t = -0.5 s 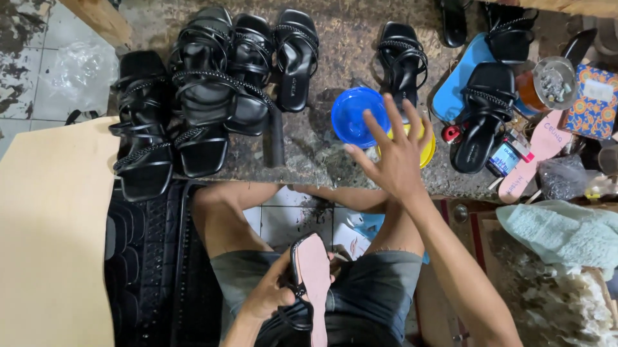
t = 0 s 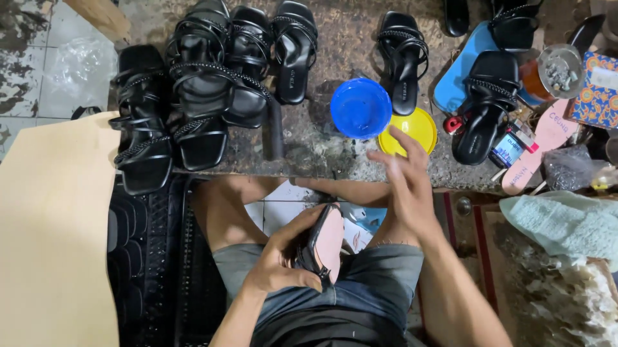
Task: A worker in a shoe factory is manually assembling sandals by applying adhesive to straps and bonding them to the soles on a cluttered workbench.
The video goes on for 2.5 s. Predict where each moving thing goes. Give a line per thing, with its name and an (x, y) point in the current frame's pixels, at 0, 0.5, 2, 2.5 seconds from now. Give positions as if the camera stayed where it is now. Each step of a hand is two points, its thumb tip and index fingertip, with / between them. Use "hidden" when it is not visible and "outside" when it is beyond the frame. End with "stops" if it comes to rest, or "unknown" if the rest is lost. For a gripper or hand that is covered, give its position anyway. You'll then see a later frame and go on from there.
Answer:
black strappy sandal with pink underside: (322, 247) (351, 270) (355, 280) (351, 289)
left hand: (318, 283)/(320, 214) (342, 310)/(354, 258) (348, 333)/(359, 264) (341, 338)/(358, 261)
right hand: (387, 166)/(366, 161) (378, 318)/(362, 249) (381, 332)/(358, 286) (372, 346)/(362, 286)

